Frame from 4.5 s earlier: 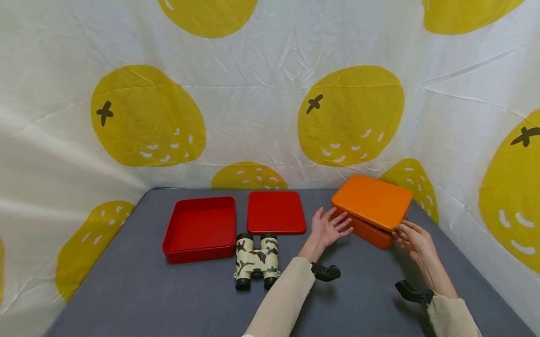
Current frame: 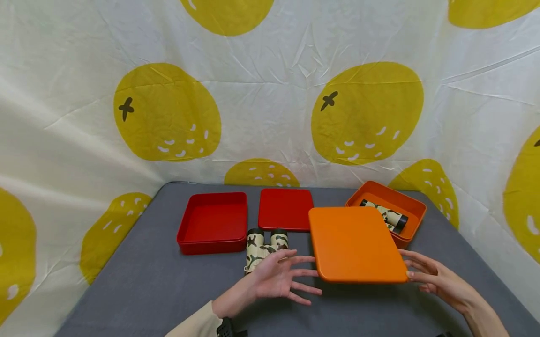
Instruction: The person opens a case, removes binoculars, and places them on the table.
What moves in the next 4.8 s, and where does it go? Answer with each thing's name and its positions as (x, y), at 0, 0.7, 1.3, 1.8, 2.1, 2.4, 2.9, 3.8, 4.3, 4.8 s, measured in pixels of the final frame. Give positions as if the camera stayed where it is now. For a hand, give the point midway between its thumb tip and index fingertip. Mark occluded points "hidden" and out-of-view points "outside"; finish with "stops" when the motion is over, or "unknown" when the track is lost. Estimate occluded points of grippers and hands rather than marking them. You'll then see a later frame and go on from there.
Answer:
orange case lid: (355, 242) (345, 254) (341, 260) (339, 264) stops
right hand: (413, 261) (401, 269) (395, 273) unknown

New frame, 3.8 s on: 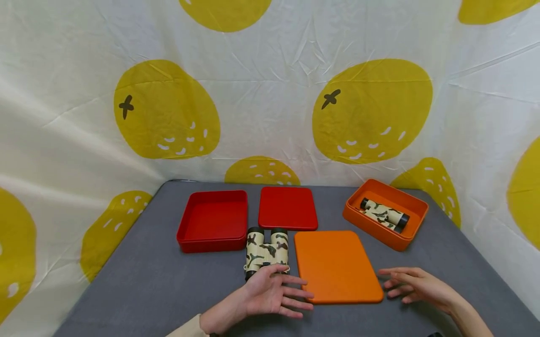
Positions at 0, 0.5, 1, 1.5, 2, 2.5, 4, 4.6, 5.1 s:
left hand: (305, 277) (316, 261) (332, 244) (348, 235) (361, 221) (372, 215) (374, 227) unknown
right hand: (392, 275) (402, 266) (410, 255) (416, 244) (416, 230) (410, 219) (388, 209) (390, 212) (391, 212)

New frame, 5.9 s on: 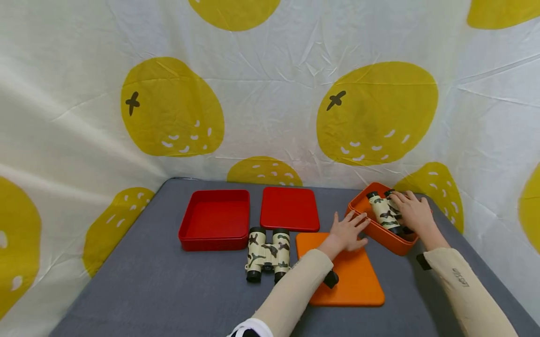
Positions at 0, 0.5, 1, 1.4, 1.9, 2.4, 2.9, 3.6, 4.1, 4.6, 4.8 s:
camouflage binoculars: (392, 213) (396, 207) (405, 206) (414, 213) (422, 226) (423, 241) (425, 256) (419, 274) (416, 281) (414, 283) (412, 282)
right hand: (400, 209) (403, 202) (413, 203) (424, 210) (426, 222) (432, 236) (433, 252) (427, 273) (423, 279) stops

